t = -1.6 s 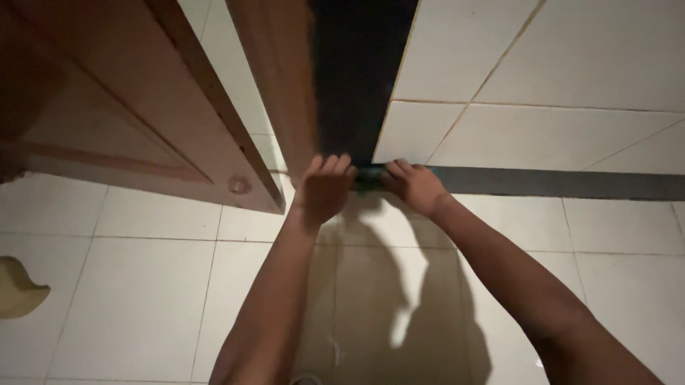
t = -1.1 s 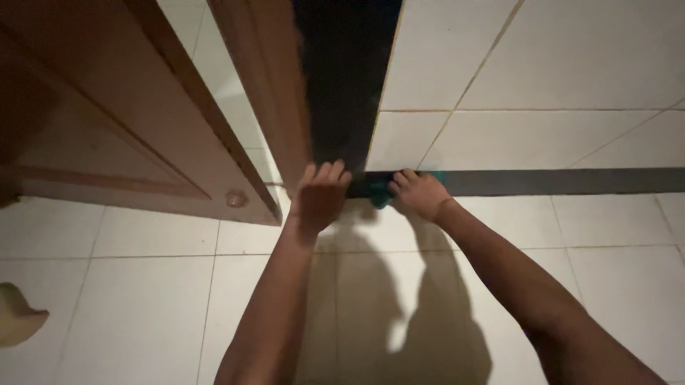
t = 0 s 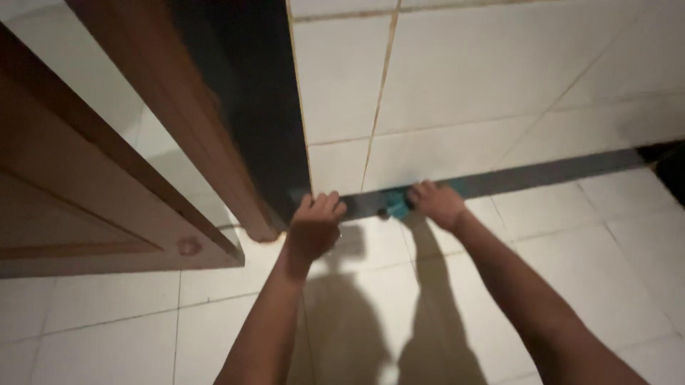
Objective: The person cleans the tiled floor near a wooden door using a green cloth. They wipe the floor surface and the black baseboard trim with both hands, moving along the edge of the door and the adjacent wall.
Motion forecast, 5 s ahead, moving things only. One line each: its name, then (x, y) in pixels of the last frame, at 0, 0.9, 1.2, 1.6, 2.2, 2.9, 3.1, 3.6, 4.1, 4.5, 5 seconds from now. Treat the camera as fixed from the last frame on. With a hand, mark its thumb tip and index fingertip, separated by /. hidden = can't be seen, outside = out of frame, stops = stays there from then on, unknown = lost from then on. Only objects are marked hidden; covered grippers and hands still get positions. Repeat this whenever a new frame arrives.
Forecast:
green cloth: (412, 200) (384, 200) (372, 200) (377, 191) (384, 177) (368, 197) (358, 181) (368, 200) (390, 196) (388, 189) (385, 180)
left hand: (328, 215)/(334, 205) (354, 224)/(352, 213) (356, 199)/(355, 198) (354, 198)/(356, 185) (366, 194)/(366, 167) (339, 215)/(336, 186) (349, 216)/(343, 182) (335, 209)/(340, 191) (333, 214)/(334, 184) (338, 217)/(343, 187) (344, 219)/(354, 193)
right hand: (426, 204)/(412, 189) (382, 216)/(368, 201) (387, 212)/(371, 185) (396, 202)/(383, 181) (414, 182)/(393, 163) (391, 204)/(379, 180) (380, 203)/(365, 170) (397, 199)/(383, 183) (405, 197)/(394, 178) (418, 185)/(398, 166) (409, 190)/(401, 164)

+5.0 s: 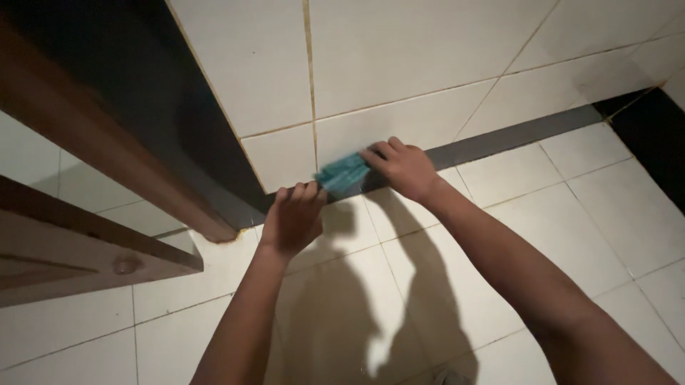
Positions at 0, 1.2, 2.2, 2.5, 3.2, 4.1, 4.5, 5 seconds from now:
green cloth: (351, 171) (331, 176) (327, 164) (324, 128) (315, 110) outside outside outside
left hand: (314, 217)/(320, 189) (315, 195)/(308, 162) (303, 185)/(307, 161) (295, 150)/(300, 122) (292, 130)/(295, 108) outside outside outside
right hand: (377, 178)/(365, 152) (360, 185)/(341, 161) (357, 161)/(343, 147) (356, 130)/(337, 123) (342, 120)/(325, 105) outside outside outside

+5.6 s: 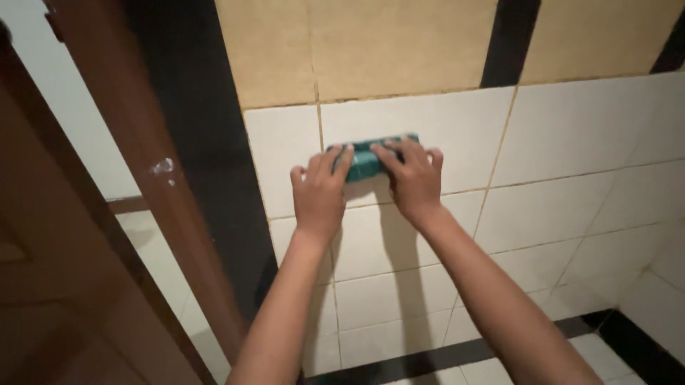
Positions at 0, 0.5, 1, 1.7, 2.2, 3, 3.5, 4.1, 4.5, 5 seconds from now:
green cloth: (366, 157) (374, 156) (380, 134) (374, 193) (372, 191) (361, 160) (360, 206) (328, 138) (335, 153) (356, 188)
left hand: (333, 180)/(348, 146) (344, 172)/(359, 143) (347, 160)/(365, 121) (343, 217)/(360, 184) (345, 213)/(359, 186) (331, 179)/(348, 151) (331, 229)/(345, 201) (299, 153)/(312, 124) (308, 179)/(318, 144) (327, 212)/(339, 181)
right hand: (396, 167)/(375, 149) (400, 167)/(383, 148) (404, 150)/(389, 124) (401, 206)/(381, 186) (399, 203)/(380, 181) (384, 170)/(369, 152) (389, 215)/(367, 198) (358, 142)/(340, 127) (364, 155)/(342, 142) (386, 192)/(364, 180)

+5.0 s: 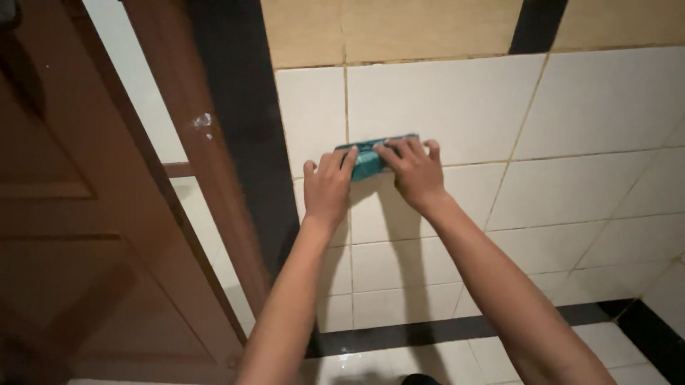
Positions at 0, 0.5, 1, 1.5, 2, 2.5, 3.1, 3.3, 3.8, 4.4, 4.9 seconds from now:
green cloth: (370, 156) (394, 156) (385, 205) (380, 253) (382, 344) (386, 345) (388, 347) (391, 349) (377, 349) (387, 334) (371, 322)
left hand: (340, 179)/(354, 149) (365, 175)/(379, 148) (361, 222)/(370, 199) (351, 275)/(362, 248) (363, 359)/(368, 343) (381, 376)/(371, 327) (373, 355)/(377, 345) (378, 356)/(376, 344) (378, 351)/(377, 340) (399, 339)/(396, 327) (364, 326)/(365, 311)
right hand: (401, 162)/(379, 149) (418, 171)/(402, 150) (413, 218)/(392, 199) (404, 265)/(386, 247) (410, 350)/(391, 338) (405, 349)/(390, 339) (407, 354)/(388, 344) (406, 358)/(391, 340) (394, 359)/(383, 332) (409, 351)/(408, 337) (384, 332)/(375, 309)

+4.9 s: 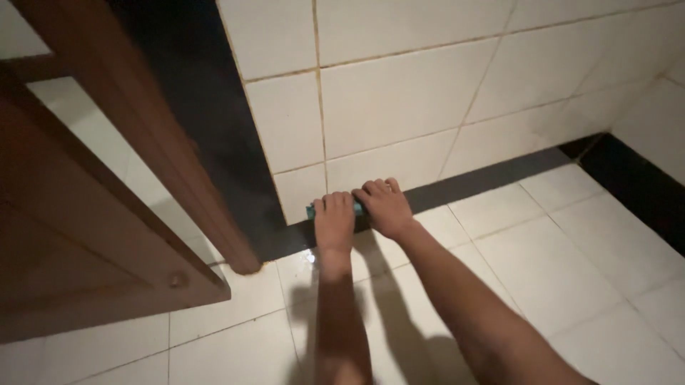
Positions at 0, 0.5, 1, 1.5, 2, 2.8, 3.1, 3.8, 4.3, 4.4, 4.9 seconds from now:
green cloth: (351, 207) (364, 204) (371, 202) (353, 179) (356, 148) (353, 185) (336, 166) (335, 182) (348, 182) (349, 179) (358, 179)
left hand: (343, 213)/(342, 199) (351, 213)/(350, 190) (353, 213)/(356, 189) (337, 188)/(342, 165) (339, 170)/(316, 137) (301, 207)/(303, 177) (300, 195)/(298, 166) (305, 207)/(309, 173) (305, 201)/(307, 174) stops
right hand: (367, 214)/(355, 194) (376, 204)/(363, 192) (389, 203)/(369, 189) (366, 187)/(351, 164) (378, 158)/(358, 141) (373, 182)/(355, 177) (359, 174)/(343, 163) (356, 181)/(344, 177) (372, 183)/(356, 177) (373, 178)/(358, 173) (377, 178)/(364, 174)

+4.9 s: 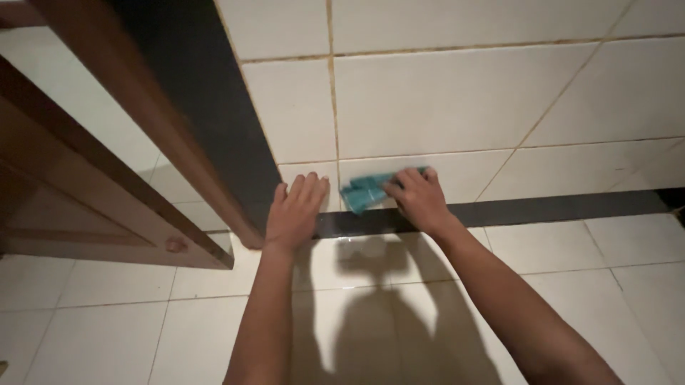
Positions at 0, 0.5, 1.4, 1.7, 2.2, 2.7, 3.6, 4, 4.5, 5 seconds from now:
green cloth: (377, 190) (379, 211) (334, 204) (364, 225) (357, 221) (372, 217) (369, 217) (375, 162) outside outside
left hand: (311, 202)/(322, 177) (306, 210)/(321, 181) (310, 218)/(317, 190) (308, 222)/(318, 191) (306, 223)/(314, 188) (311, 214)/(318, 189) (349, 237)/(352, 221) (341, 179)/(357, 158) (354, 4)/outside (357, 20)/outside
right hand: (397, 194)/(384, 187) (394, 213)/(384, 206) (349, 212)/(338, 204) (377, 226)/(373, 223) (379, 225)/(374, 220) (394, 225)/(382, 214) (388, 221)/(373, 214) (396, 178)/(379, 164) (440, 6)/outside (433, 12)/outside

